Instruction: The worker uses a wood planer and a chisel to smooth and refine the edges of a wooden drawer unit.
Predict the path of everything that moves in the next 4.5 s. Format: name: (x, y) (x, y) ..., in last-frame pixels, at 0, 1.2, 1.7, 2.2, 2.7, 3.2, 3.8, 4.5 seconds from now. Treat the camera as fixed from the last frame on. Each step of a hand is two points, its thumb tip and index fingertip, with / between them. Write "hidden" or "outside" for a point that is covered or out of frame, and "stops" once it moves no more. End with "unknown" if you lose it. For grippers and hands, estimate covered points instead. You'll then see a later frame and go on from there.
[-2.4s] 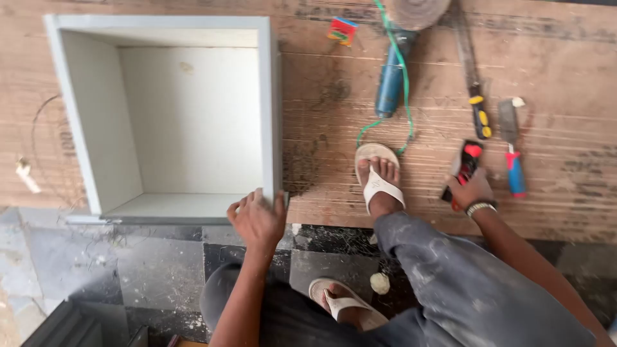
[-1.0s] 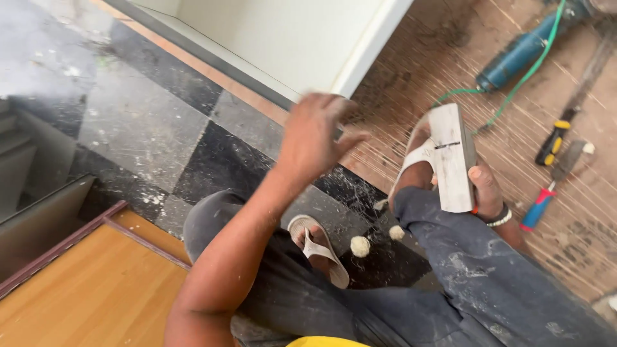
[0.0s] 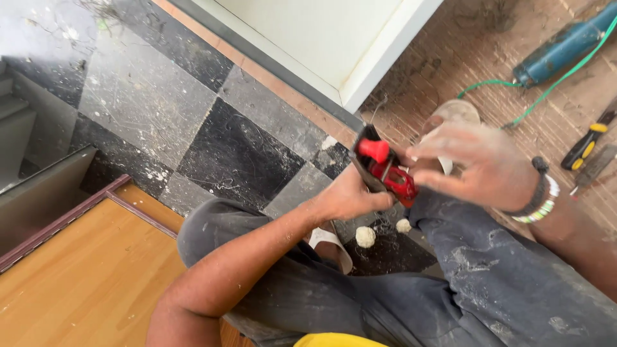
red and black hand plane: (385, 170) (391, 165) (392, 159) (387, 155) (391, 161) (388, 159) (384, 167) (451, 143)
left hand: (393, 199)/(403, 155) (411, 206)/(402, 165) (419, 196)/(403, 149) (400, 187)/(393, 151) (399, 194)/(394, 164) (398, 193)/(393, 157) (395, 201)/(396, 165) (393, 180)/(389, 136)
right hand: (418, 191)/(409, 164) (398, 174)/(409, 157) (397, 162)/(392, 141) (477, 128)/(485, 111) (448, 135)/(446, 137) (589, 76)/(603, 63) (405, 187)/(391, 163) (449, 162)/(424, 131)

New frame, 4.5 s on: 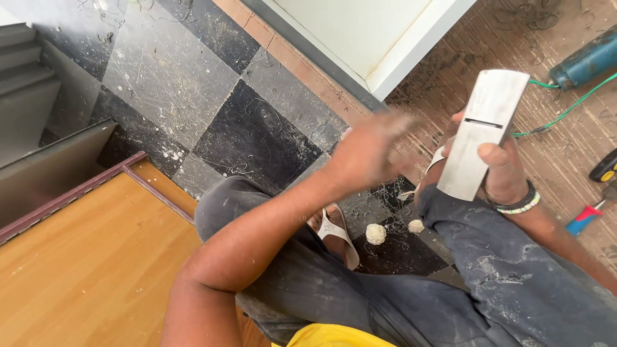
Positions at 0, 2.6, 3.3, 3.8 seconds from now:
red and black hand plane: (484, 133) outside (454, 205) (362, 156)
left hand: (419, 164)/(420, 120) (288, 6)/outside (301, 33)/(274, 27) (276, 21)/(259, 24)
right hand: (480, 151)/(455, 120) outside (479, 222)/(461, 185) (355, 183)/(364, 152)

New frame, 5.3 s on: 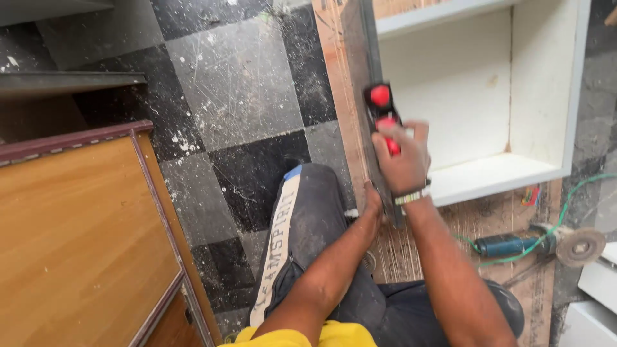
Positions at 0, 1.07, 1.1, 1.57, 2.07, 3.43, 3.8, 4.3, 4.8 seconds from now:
red and black hand plane: (385, 118) (409, 237) (407, 230) (385, 118) hidden hidden (392, 184) (375, 121) (379, 161)
left hand: (370, 176)/(398, 176) (367, 180)/(386, 182) (366, 180)/(384, 183) (370, 180)/(391, 180) (365, 177)/(383, 184) (367, 178)/(390, 183) (366, 172)/(389, 174) (360, 171)/(384, 166) (363, 172)/(384, 174)
right hand: (376, 139)/(384, 129) (399, 252)/(405, 238) (399, 251)/(404, 239) (377, 137)/(382, 129) (366, 35)/(372, 39) unknown

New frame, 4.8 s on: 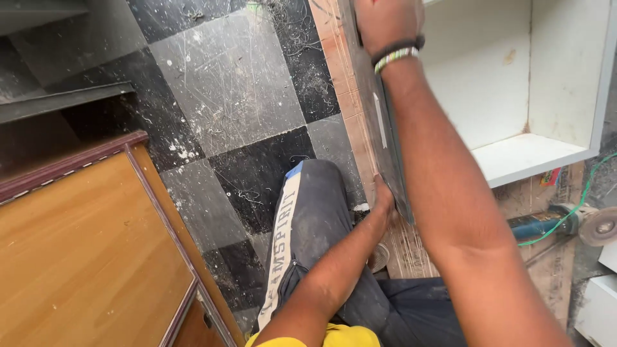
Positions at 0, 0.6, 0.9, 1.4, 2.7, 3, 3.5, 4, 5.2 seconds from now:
red and black hand plane: (402, 180) (407, 222) (387, 119) hidden hidden (399, 211) (395, 174) hidden hidden
left hand: (377, 173)/(401, 173) (372, 170)/(400, 175) (374, 175)/(398, 170) (376, 173)/(401, 177) (373, 175)/(394, 179) (376, 172)/(410, 182) (369, 173)/(397, 172) (371, 174)/(391, 176) (368, 172)/(388, 172)
right hand: outside (399, 244)/(404, 232) (379, 141)/(384, 133) (368, 2)/(381, 11) outside/(373, 7) (390, 232)/(395, 216) (385, 193)/(391, 182) outside unknown

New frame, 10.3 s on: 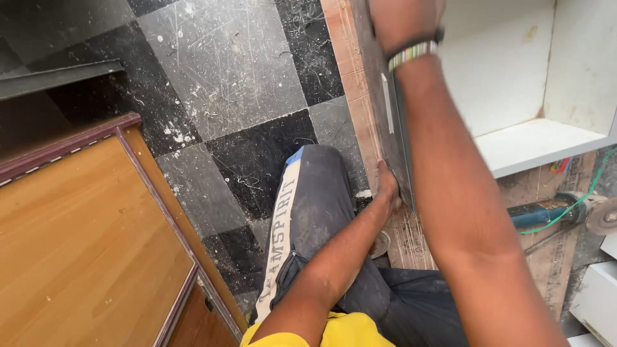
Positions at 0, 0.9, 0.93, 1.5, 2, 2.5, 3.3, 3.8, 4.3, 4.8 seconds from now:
red and black hand plane: hidden (391, 77) (393, 91) (393, 145) (383, 6) (404, 214) (406, 227) (408, 235) (361, 29) hidden
left hand: (381, 158)/(404, 161) (376, 160)/(402, 158) (376, 159)/(404, 159) (372, 163)/(399, 161) (377, 163)/(402, 167) (372, 163)/(399, 166) (374, 168)/(398, 170) (370, 168)/(395, 171) (367, 166)/(394, 165) (371, 169)/(396, 170)

